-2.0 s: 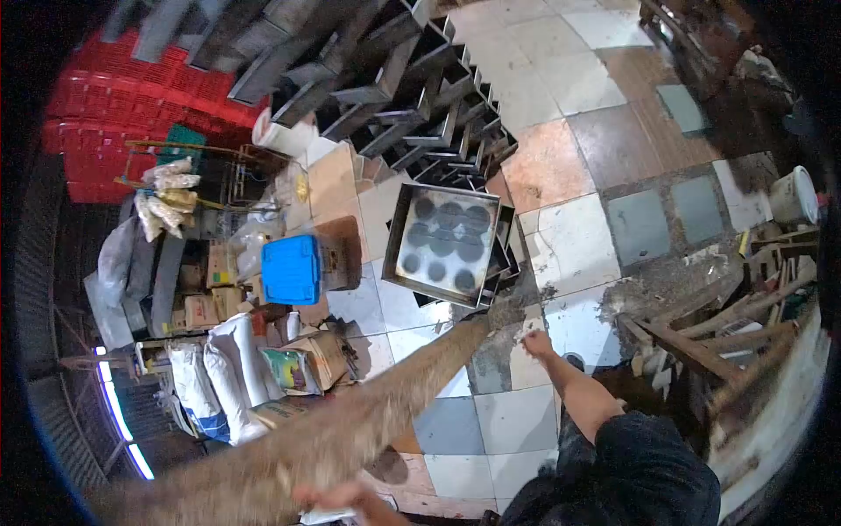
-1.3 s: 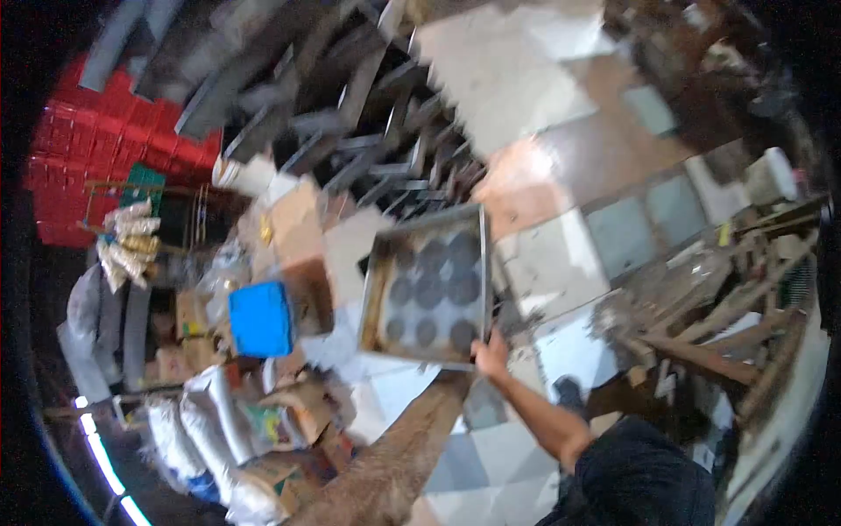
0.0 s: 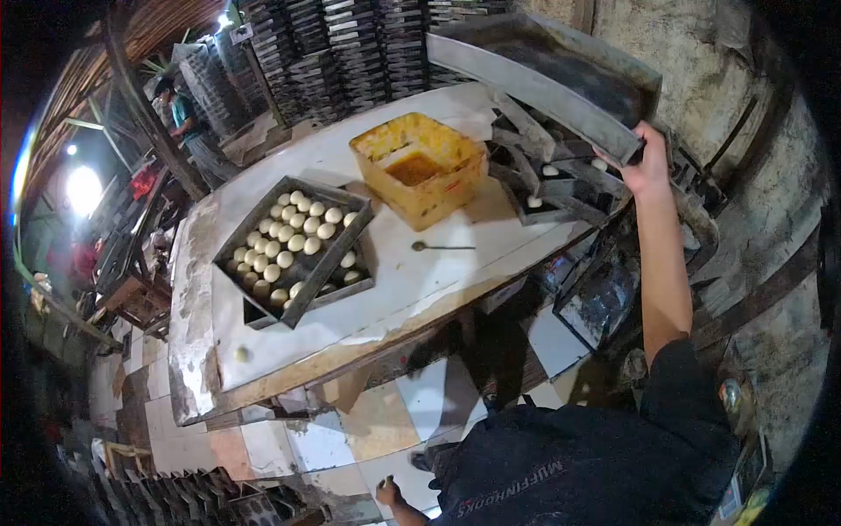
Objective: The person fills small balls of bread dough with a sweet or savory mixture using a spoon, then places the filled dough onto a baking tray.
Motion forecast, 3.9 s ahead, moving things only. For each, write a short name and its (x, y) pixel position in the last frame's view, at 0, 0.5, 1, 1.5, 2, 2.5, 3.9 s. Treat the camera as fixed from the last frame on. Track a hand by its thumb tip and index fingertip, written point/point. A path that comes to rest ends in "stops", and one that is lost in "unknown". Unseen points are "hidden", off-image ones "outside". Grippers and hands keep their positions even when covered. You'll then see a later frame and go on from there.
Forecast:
deep metal baking tray with round marks: (552, 79) (571, 111) stops
dough ball: hidden hidden hidden (328, 224) (527, 229) (466, 246) (360, 204)
metal spoon: (440, 247) (440, 247) (440, 247) (440, 247) (440, 247) (440, 247) (410, 197)
left hand: (389, 475)/(384, 481) (290, 419)/(279, 418) (300, 268)/(288, 260) (336, 235)/(322, 217) (522, 234)/(514, 222) (465, 238)/(475, 243) (353, 202)/(357, 205)
right hand: (633, 125)/(628, 127) (649, 139)/(645, 139) (641, 171)/(632, 159) (438, 233)/(432, 233) (534, 224)/(522, 211) (479, 209)/(464, 208) (408, 192)/(410, 197)

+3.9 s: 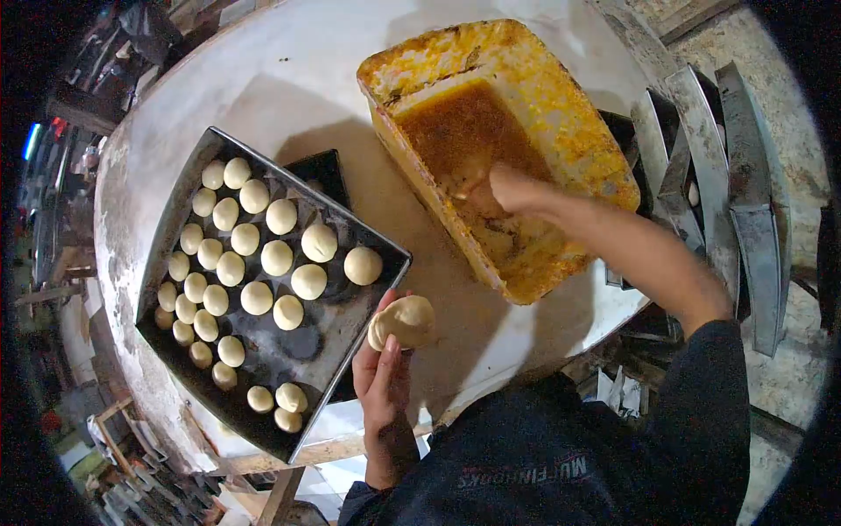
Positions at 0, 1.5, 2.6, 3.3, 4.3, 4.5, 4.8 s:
dough ball: (403, 322) (616, 468) outside (732, 404) hidden hidden hidden
dough ball: (288, 312) (288, 312) (288, 312) (288, 312) (288, 312) (286, 304) (504, 420)
metal spoon: (467, 192) (496, 307) stops
left hand: (395, 338)/(390, 298) (618, 466)/(591, 467) outside (727, 392)/(722, 392) (348, 390)/(328, 388) (294, 301)/(274, 304) (514, 424)/(465, 405)
right hand: (471, 192)/(470, 198) (621, 477)/(631, 470) outside (734, 432)/(746, 421) (749, 437)/(768, 410) (640, 439)/(642, 441) (548, 433)/(537, 414)

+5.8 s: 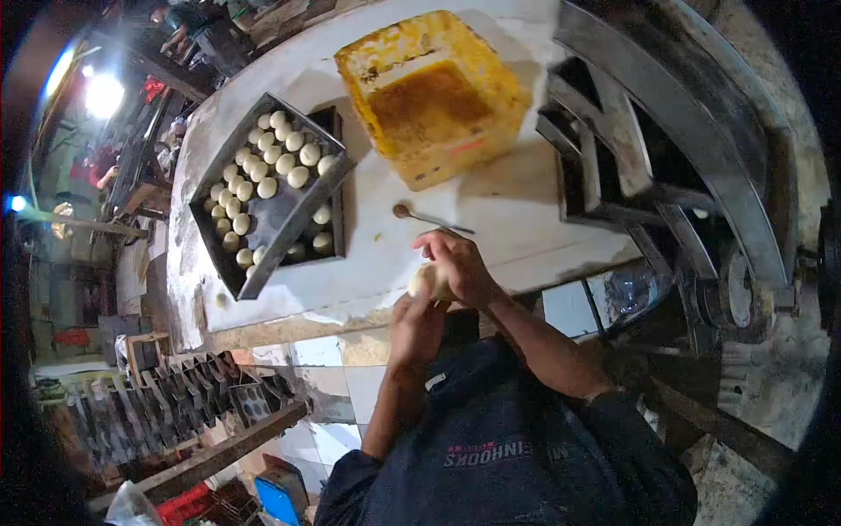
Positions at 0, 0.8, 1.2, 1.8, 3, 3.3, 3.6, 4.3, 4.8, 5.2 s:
dough ball: (426, 281) (323, 169) (313, 174) (344, 204) (363, 389) (293, 384) (301, 341) (714, 272) (709, 87) (711, 87)
metal spoon: (431, 220) (398, 112) (403, 111) (402, 201) (433, 224) stops
left hand: (429, 284)/(443, 278) (311, 166)/(321, 155) (297, 172)/(308, 164) (325, 203)/(344, 194) (396, 398)/(350, 373) (245, 405)/(283, 391) (295, 379)/(237, 311) (731, 309)/(742, 277) (561, 249)/(551, 217) (290, 179)/(285, 194)
right hand: (430, 246)/(421, 248) (408, 112)/(411, 111) (405, 107)/(408, 116) (426, 216)/(407, 197) (368, 433)/(359, 400) (287, 385)/(275, 363) (305, 369)/(285, 350) (774, 268)/(764, 237) (722, 96)/(710, 50) (487, 239)/(457, 206)

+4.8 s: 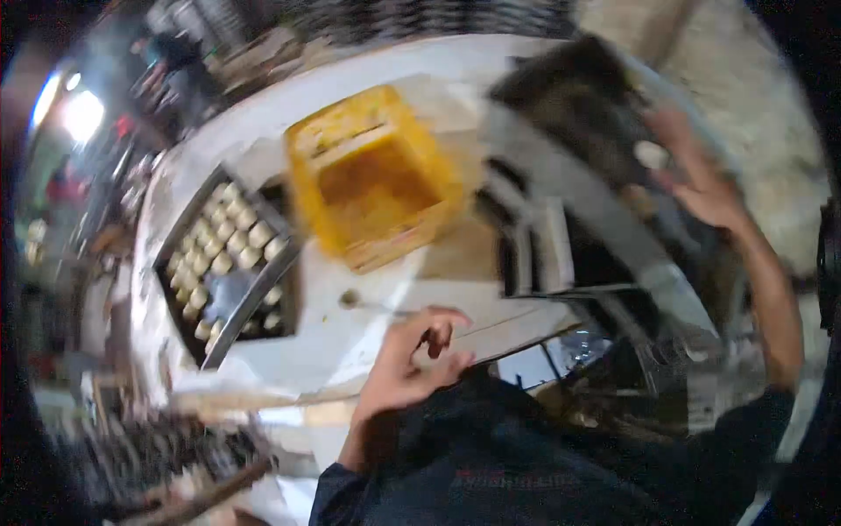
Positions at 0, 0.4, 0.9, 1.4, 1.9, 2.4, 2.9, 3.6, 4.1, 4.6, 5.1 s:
dough ball: (248, 258) (248, 258) (390, 332) (450, 378) (345, 348) (295, 302) (281, 307) (318, 282) (318, 323) (376, 391) (300, 464)
metal spoon: (374, 306) (374, 306) (374, 306) (374, 306) (360, 303) (377, 255) (391, 217) (352, 289) (361, 307) (383, 310) (383, 310)
left hand: (473, 359)/(464, 331) (243, 260)/(239, 273) (337, 382)/(271, 311) (464, 430)/(469, 394) (304, 352)/(324, 341) (248, 272)/(268, 266) (235, 275)/(252, 264) (262, 262)/(288, 252) (278, 327)/(293, 308) (392, 449)/(349, 409) (314, 495)/(280, 476)
right hand: (661, 172)/(653, 122) (386, 383)/(357, 364) (320, 354)/(331, 331) (458, 423)/(451, 407) (360, 310)/(366, 304) (342, 194)/(337, 182) (375, 206)/(381, 208) (347, 291)/(322, 267) (335, 323)/(336, 308) (387, 448)/(384, 441) (293, 510)/(276, 496)

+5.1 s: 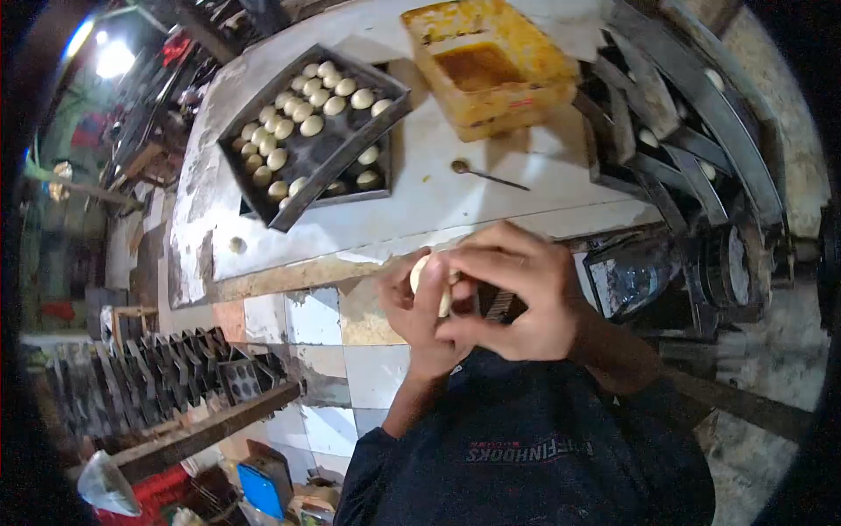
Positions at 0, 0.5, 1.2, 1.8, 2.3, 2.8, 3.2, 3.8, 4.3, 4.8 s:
dough ball: (430, 283) (319, 267) hidden hidden hidden hidden (746, 143) (746, 143) hidden hidden
left hand: (474, 295)/(436, 260) (314, 292)/(319, 262) (648, 212)/(643, 203) (684, 187)/(682, 150) (461, 257)/(464, 232) (353, 262)/(342, 252) (397, 240)/(387, 233) (537, 253)/(540, 246) (458, 406)/(447, 400) outside
right hand: (457, 304)/(451, 262) (340, 278)/(323, 253) (677, 202)/(680, 166) (754, 179)/(739, 135) (452, 194)/(440, 171) (433, 196)/(430, 193) (682, 76)/(664, 83) (748, 145)/(725, 117) (539, 221)/(536, 210) (430, 418)/(436, 413)

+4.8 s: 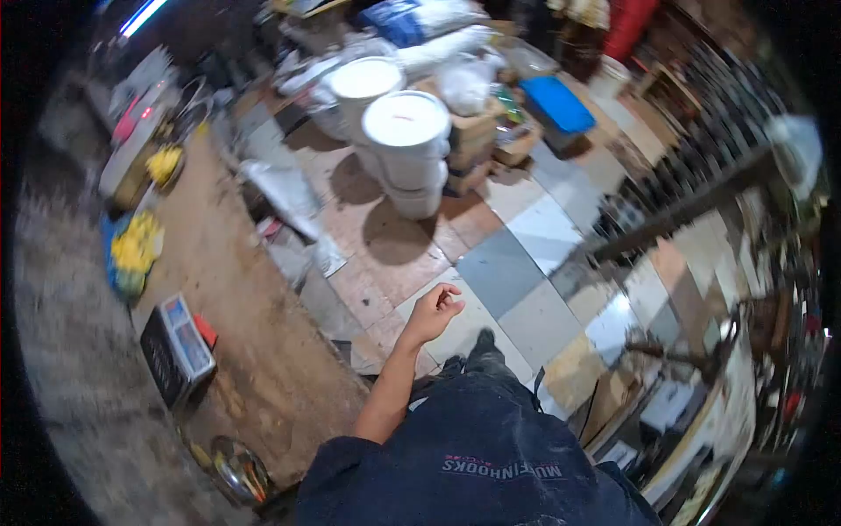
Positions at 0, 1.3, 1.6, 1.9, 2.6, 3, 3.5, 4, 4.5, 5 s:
pink plastic water dipper: (127, 125) (127, 125) (127, 125) (127, 125) (123, 125) (126, 115) (155, 85) (181, 81) (185, 84) (187, 85)
left hand: (459, 303)/(458, 296) (276, 181)/(280, 187) (257, 131)/(257, 138) (255, 143)/(258, 148) (239, 128)/(240, 128) (253, 87)/(256, 87) (249, 83)/(253, 84) (230, 95)/(233, 98) (241, 89)/(245, 91) (240, 89)/(243, 92)
right hand: (548, 423)/(544, 427) (325, 84)/(325, 86) (315, 49)/(313, 49) (247, 37)/(247, 37) (124, 113)/(127, 113) (127, 103)/(132, 102) (155, 70)/(160, 73) (180, 69)/(182, 71) (183, 72)/(186, 74) (184, 74)/(189, 75)

